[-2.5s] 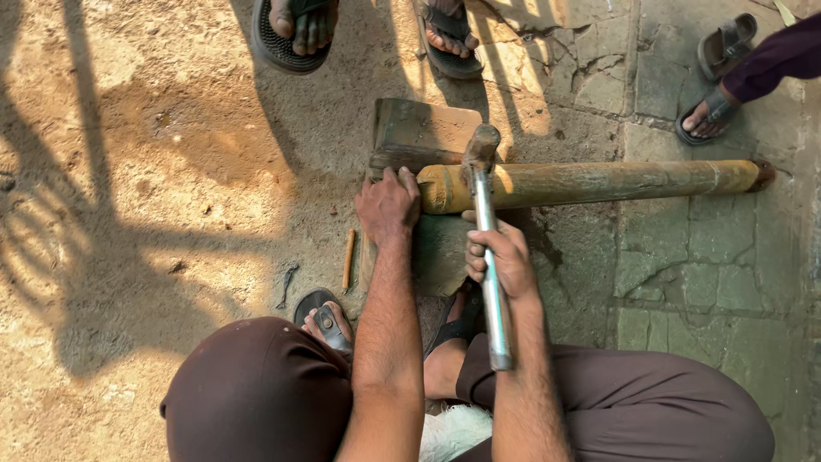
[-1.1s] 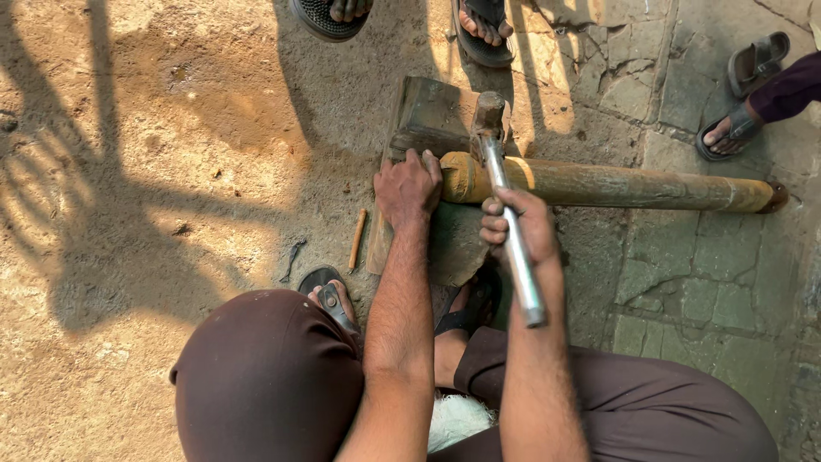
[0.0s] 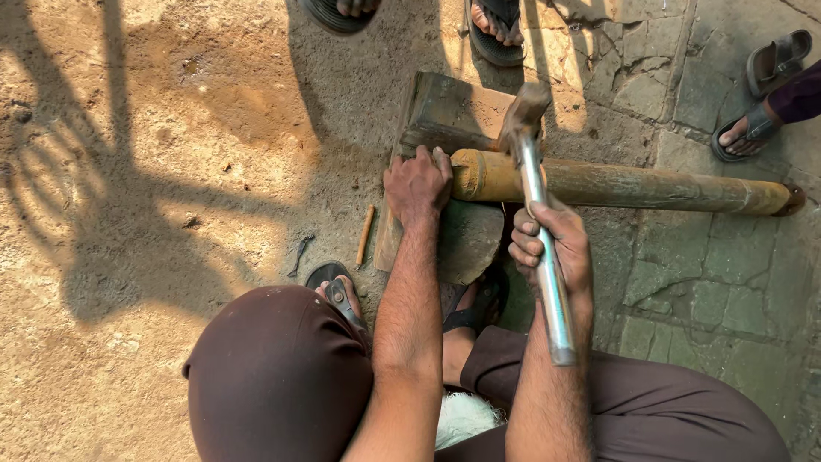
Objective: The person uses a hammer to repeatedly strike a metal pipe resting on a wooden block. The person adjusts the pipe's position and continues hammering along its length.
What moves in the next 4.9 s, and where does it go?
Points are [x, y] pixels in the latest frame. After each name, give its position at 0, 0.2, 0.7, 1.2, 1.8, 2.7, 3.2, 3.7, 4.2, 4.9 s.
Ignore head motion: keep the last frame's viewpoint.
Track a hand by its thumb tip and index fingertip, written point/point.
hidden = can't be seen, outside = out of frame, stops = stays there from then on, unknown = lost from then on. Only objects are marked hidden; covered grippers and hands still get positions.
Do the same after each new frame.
hammer with shiny metal handle: [536, 199] [521, 197] [523, 233] [518, 240] [528, 231] [516, 237] [511, 231] [518, 214] [529, 204] [506, 227]
right hand: [542, 204]/[521, 182] [531, 200]/[506, 182] [523, 230]/[508, 240] [488, 256]/[503, 254] [497, 255]/[511, 253] [488, 255]/[501, 252] [486, 248]/[500, 243] [495, 235]/[507, 232] [499, 228]/[512, 225] [485, 247]/[500, 243]

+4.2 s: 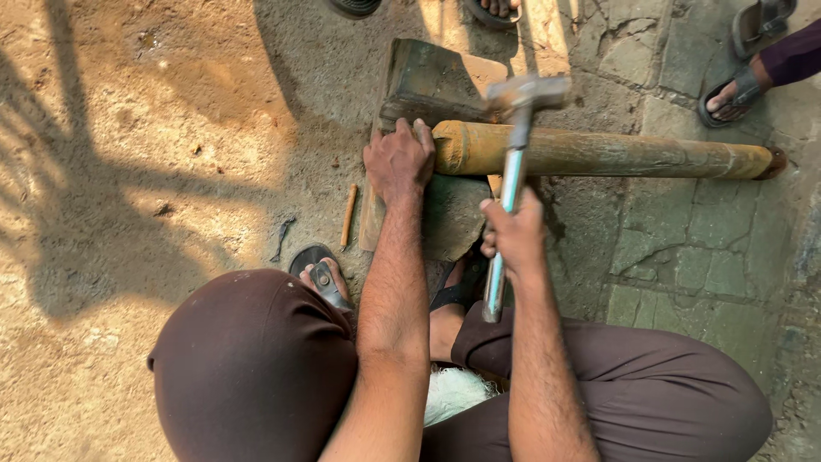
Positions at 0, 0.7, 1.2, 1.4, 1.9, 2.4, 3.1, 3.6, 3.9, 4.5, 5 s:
hammer with shiny metal handle: [513, 177] [495, 202] [479, 205] [480, 207] [485, 205] [483, 205] [476, 209] [498, 223] [516, 240] [475, 230] [469, 244]
long rusty yellow metal pipe: [603, 154] [602, 152] [579, 152] [581, 149] [581, 150] [580, 148] [614, 154] stops
left hand: [419, 122]/[407, 139] [418, 123]/[408, 135] [406, 117]/[384, 135] [402, 116]/[382, 136] [396, 119]/[383, 144] [393, 118]/[381, 140] [404, 118]/[393, 136] [405, 118]/[393, 135] [405, 119]/[395, 140] [401, 117]/[386, 130] [400, 118]/[386, 134]
right hand: [484, 203]/[497, 199] [470, 223]/[485, 219] [447, 219]/[478, 208] [446, 216]/[472, 209] [447, 217]/[465, 222] [446, 212]/[469, 211] [444, 219]/[463, 220] [455, 228]/[463, 232] [504, 222]/[498, 232] [482, 213]/[467, 239] [471, 227]/[467, 242]

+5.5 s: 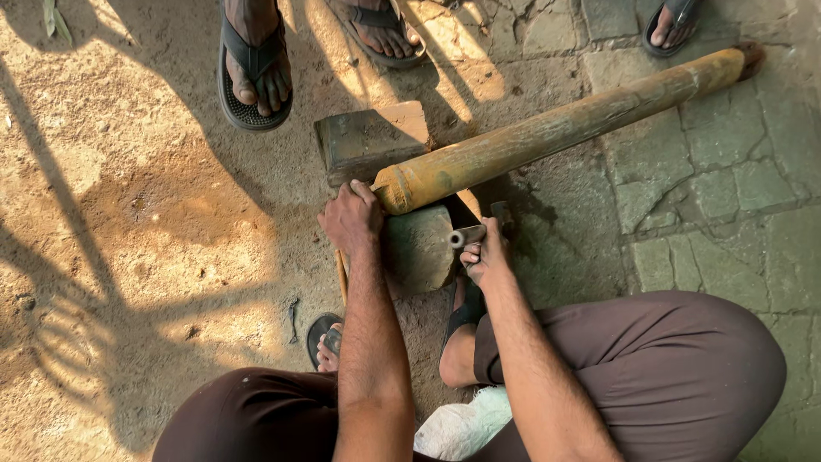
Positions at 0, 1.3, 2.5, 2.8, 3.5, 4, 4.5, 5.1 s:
long rusty yellow metal pipe: [564, 128] [555, 135] [553, 171] [554, 163] [550, 157] [572, 145] [567, 147] [574, 152]
left hand: [356, 180]/[353, 196] [352, 187]/[346, 198] [337, 189]/[340, 207] [339, 180]/[338, 199] [335, 178]/[329, 200] [355, 171]/[342, 191] [354, 166]/[350, 190] [359, 176]/[349, 188]
right hand: [486, 215]/[477, 228] [543, 121]/[535, 89] [538, 199]/[520, 150] [539, 192]/[523, 143] [501, 184]/[504, 141] [515, 143]/[534, 128] [493, 213]/[475, 228] [471, 215]/[472, 223]

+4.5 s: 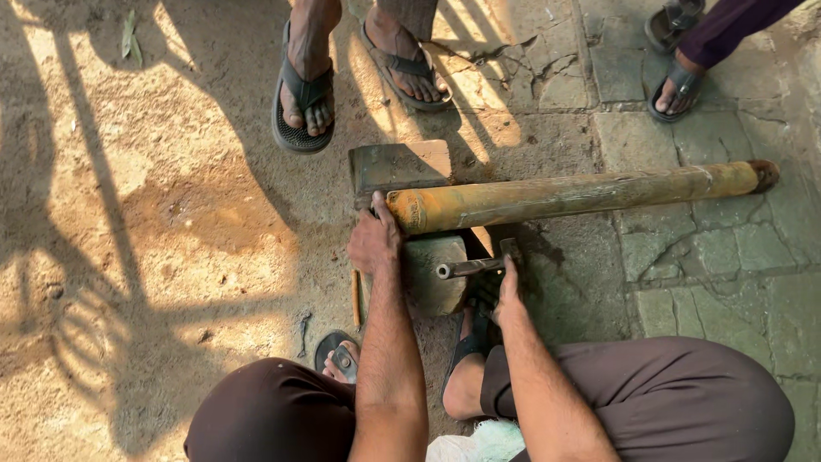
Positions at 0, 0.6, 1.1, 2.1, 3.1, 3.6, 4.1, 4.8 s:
hammer with shiny metal handle: [482, 266] [473, 271] [468, 302] [473, 310] [464, 255] [455, 257] [457, 252] [453, 248]
left hand: [379, 195]/[371, 217] [381, 205]/[370, 215] [379, 201]/[363, 209] [378, 208]/[359, 202] [391, 194]/[379, 205] stops
right hand: [503, 252]/[484, 265] [482, 252]/[482, 260] [475, 272]/[473, 280] [480, 271]/[474, 280] [460, 250]/[466, 249] [454, 250]/[462, 244] [460, 248]/[460, 243] [456, 242]/[458, 232]

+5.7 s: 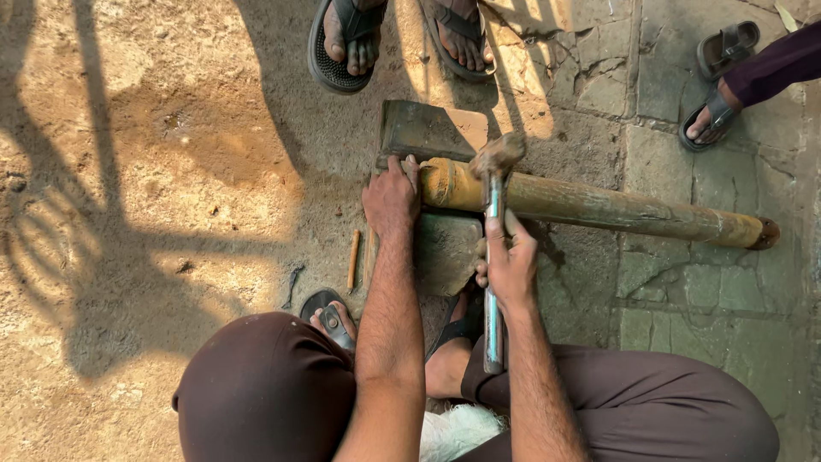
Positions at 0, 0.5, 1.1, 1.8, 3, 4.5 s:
hammer with shiny metal handle: [494, 228] [484, 225] [481, 249] [485, 251] [486, 249] [472, 240]
right hand: [490, 219]/[492, 199] [478, 218]/[476, 203] [465, 245]/[469, 244] [474, 244]/[474, 249] [476, 242]/[477, 252] [464, 233]/[463, 242]

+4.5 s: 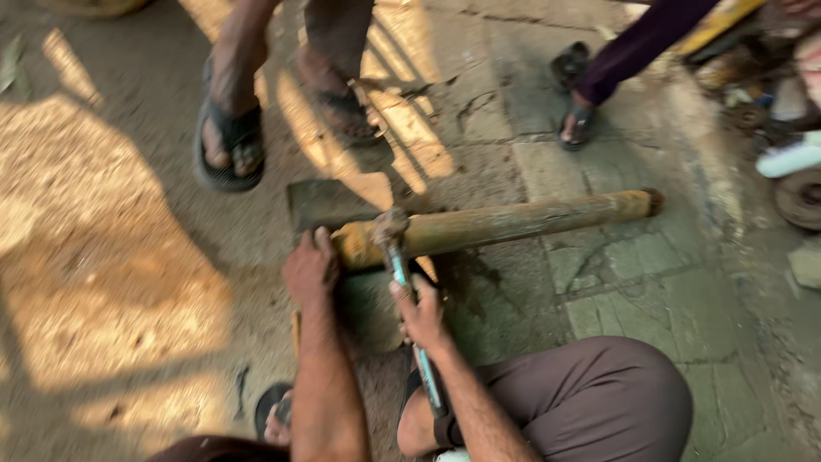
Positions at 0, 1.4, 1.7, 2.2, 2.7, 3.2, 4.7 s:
hammer with shiny metal handle: [404, 287] [389, 289] [411, 287] [407, 291] [423, 246] [416, 276] [388, 281]
left hand: [322, 230]/[314, 241] [327, 248]/[307, 258] [324, 236]/[312, 254] [328, 234]/[319, 259] [327, 235]/[319, 258] [326, 238]/[317, 256] [318, 236]/[301, 257]
right hand: [394, 284]/[398, 292] [381, 285]/[389, 287] [394, 298]/[407, 295] [396, 298]/[405, 294] [405, 265]/[417, 265] [402, 286]/[408, 281] [386, 299]/[399, 292]

